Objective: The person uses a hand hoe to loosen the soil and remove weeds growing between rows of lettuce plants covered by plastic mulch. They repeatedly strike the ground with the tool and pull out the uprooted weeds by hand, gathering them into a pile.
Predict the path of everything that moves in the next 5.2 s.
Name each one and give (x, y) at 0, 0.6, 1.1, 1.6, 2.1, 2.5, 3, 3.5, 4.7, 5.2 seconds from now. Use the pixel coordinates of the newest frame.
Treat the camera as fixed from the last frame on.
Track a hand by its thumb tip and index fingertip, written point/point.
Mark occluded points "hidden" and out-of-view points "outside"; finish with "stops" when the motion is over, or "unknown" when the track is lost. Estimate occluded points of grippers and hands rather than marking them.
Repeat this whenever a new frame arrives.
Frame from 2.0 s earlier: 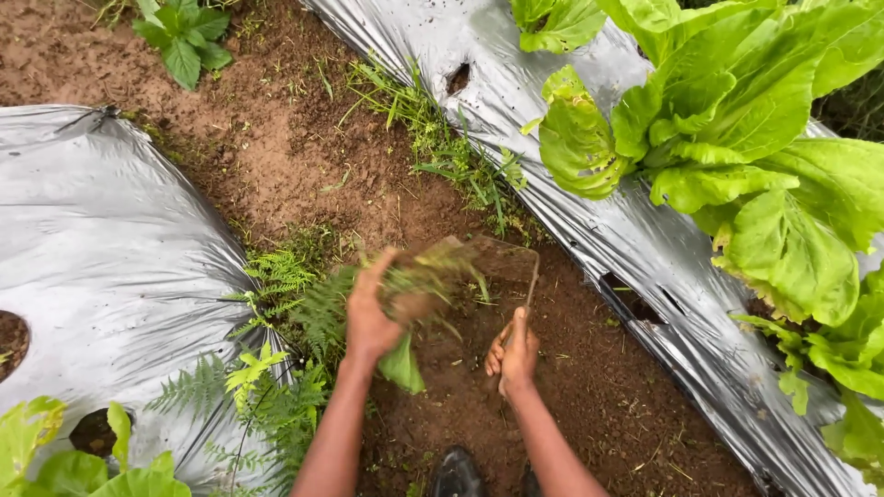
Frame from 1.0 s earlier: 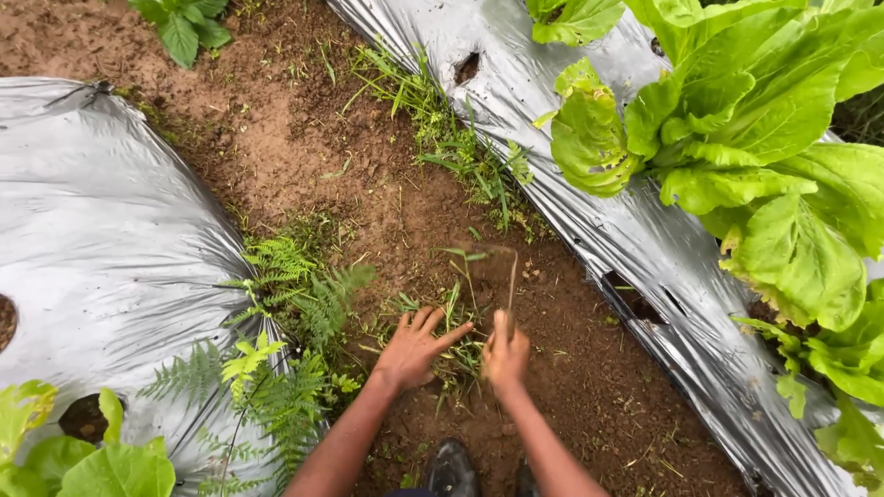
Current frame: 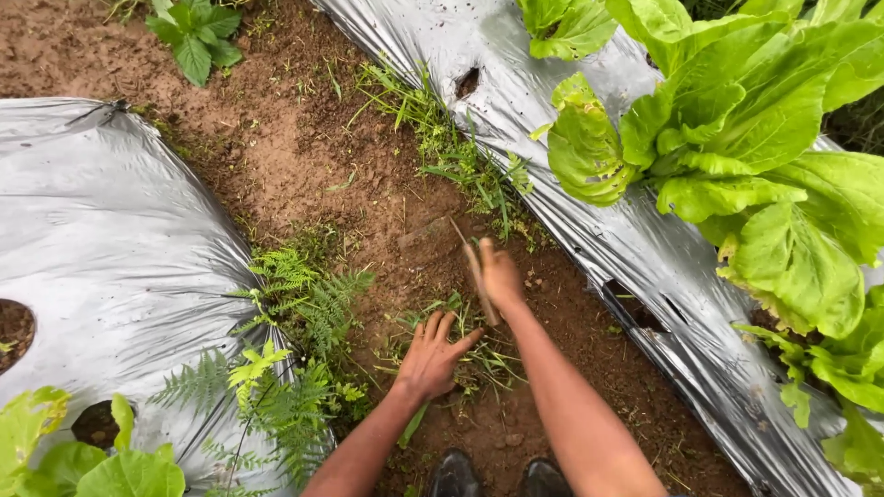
left hand: (444, 369)/(478, 331) (431, 367)/(478, 325) (432, 369)/(478, 326) (432, 361)/(480, 325) (429, 369)/(469, 323) (445, 367)/(468, 321) (438, 371)/(469, 321) (444, 376)/(467, 321) (425, 372)/(451, 315) (438, 377)/(462, 325)
right hand: (485, 238)/(479, 267) (521, 240)/(516, 230) (526, 249)/(527, 257) (534, 267)/(528, 280) (462, 326)/(459, 340) (539, 250)/(531, 263) (548, 237)/(541, 244) (559, 255)/(545, 265) (447, 353)/(456, 343) (538, 228)/(519, 222)

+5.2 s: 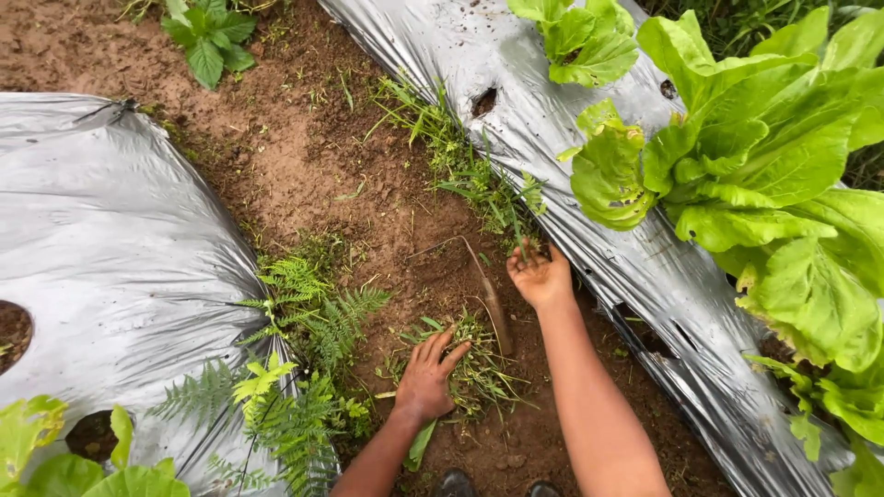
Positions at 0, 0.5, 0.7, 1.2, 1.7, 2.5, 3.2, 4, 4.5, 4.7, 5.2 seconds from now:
left hand: (443, 393)/(469, 341) (445, 393)/(469, 340) (444, 394)/(469, 341) (443, 392)/(469, 341) (449, 395)/(469, 340) (445, 396)/(470, 341) (446, 396)/(469, 340) (444, 393)/(482, 354) (436, 393)/(480, 352) (440, 396)/(480, 353) (440, 390)/(470, 345)
right hand: (549, 246)/(531, 240) (539, 262)/(531, 258) (535, 291)/(522, 302) (529, 248)/(518, 250) (548, 286)/(542, 289) (514, 309)/(514, 329) (508, 254)/(491, 256) (482, 370)/(490, 380) (520, 261)/(531, 252) (522, 261)/(526, 264) (485, 325)/(480, 348)

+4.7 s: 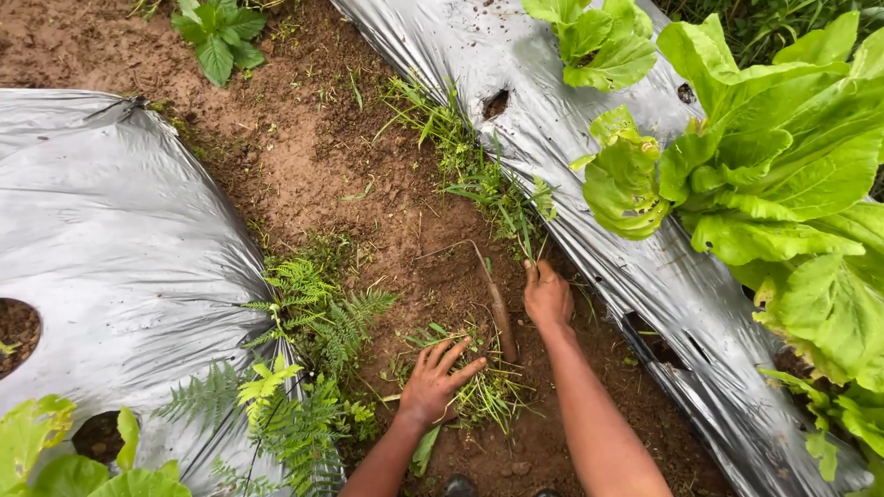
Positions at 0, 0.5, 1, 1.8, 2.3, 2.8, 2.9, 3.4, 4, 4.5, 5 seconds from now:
left hand: (443, 401)/(484, 358) (443, 394)/(475, 350) (439, 391)/(468, 342) (432, 383)/(471, 342) (433, 382)/(470, 342) (433, 382)/(462, 340) (429, 384)/(461, 339) (431, 384)/(463, 340) (446, 394)/(441, 335) (441, 395)/(471, 349) (452, 405)/(471, 351)
right hand: (529, 266)/(532, 269) (490, 330)/(485, 353) (519, 268)/(529, 247) (520, 281)/(515, 286) (533, 259)/(526, 259) (470, 316)/(477, 309) (553, 286)/(550, 295) (565, 296)/(549, 304) (455, 375)/(467, 391) (515, 283)/(531, 291) (455, 304)/(438, 290)

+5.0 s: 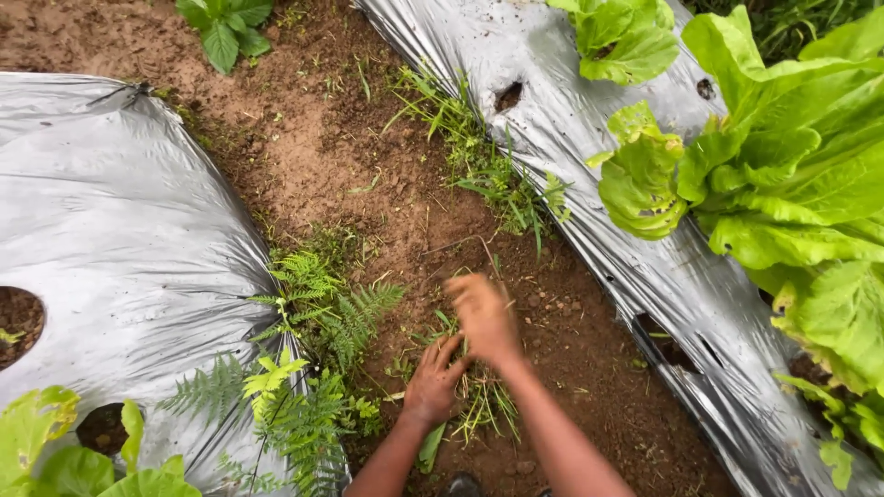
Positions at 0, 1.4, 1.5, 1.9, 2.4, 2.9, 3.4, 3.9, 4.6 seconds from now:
small weed with soil-covered roots: hidden (520, 315) (534, 276) (474, 251) (467, 234) (480, 233) (473, 206) (467, 316) hidden
left hand: (459, 402)/(478, 349) (451, 394)/(478, 347) (434, 386)/(477, 348) (459, 393)/(477, 345) (442, 390)/(480, 347) (451, 390)/(479, 347) (441, 383)/(479, 349) (449, 391)/(474, 345) (438, 390)/(475, 336)
right hand: (465, 301)/(447, 287) (529, 285)/(528, 318) (539, 272)/(530, 295) (476, 251)/(470, 270) (473, 229)/(456, 244) (479, 221)/(477, 241) (467, 179)/(452, 201) (471, 306)/(477, 333) (491, 288)/(502, 288)

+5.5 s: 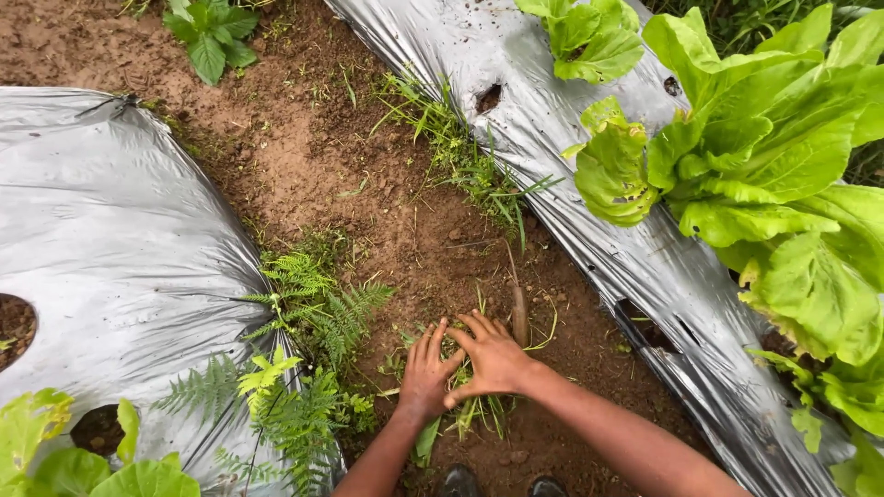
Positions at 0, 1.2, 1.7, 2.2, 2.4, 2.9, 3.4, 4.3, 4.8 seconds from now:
bunch of pulled weeds: (466, 374) (565, 349) outside hidden hidden hidden hidden hidden hidden
left hand: (455, 401)/(469, 342) (537, 349)/(587, 304) outside outside outside (488, 221)/(462, 191) (481, 210)/(476, 206) (523, 196)/(484, 199) (473, 214)/(468, 203)
right hand: (445, 406)/(445, 327) (580, 378)/(575, 310) outside outside outside (521, 296)/(533, 275) (520, 223)/(512, 235) (512, 228)/(509, 223) (544, 200)/(556, 197)

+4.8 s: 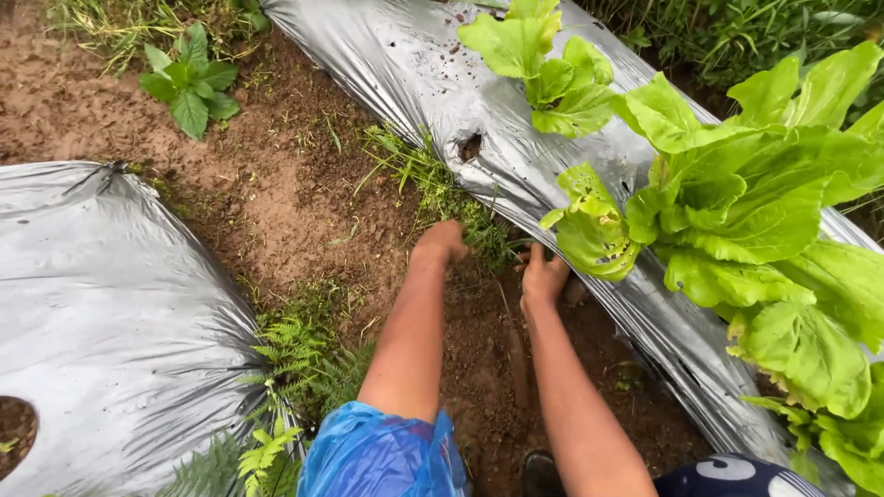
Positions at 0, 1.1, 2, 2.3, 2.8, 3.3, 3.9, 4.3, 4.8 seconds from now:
hand hoe with wooden handle: (514, 331) (514, 331) (514, 331) (514, 331) (509, 327) (503, 323) (545, 303) (527, 268) (518, 261)
left hand: (466, 257)/(461, 244) (457, 234)/(452, 228) (498, 293)/(472, 289) (506, 217)/(501, 198) (521, 219)/(529, 196) (522, 221)/(497, 220) (493, 248)/(490, 236) (475, 246)/(477, 245) (477, 254)/(474, 252)
right hand: (535, 240)/(547, 235) (511, 264)/(503, 271) (535, 265)/(537, 255) (534, 268)/(537, 260) (529, 304)/(539, 306) (479, 334)/(493, 350) (515, 329)/(509, 347) (508, 302)/(505, 322) (504, 296)/(501, 312)

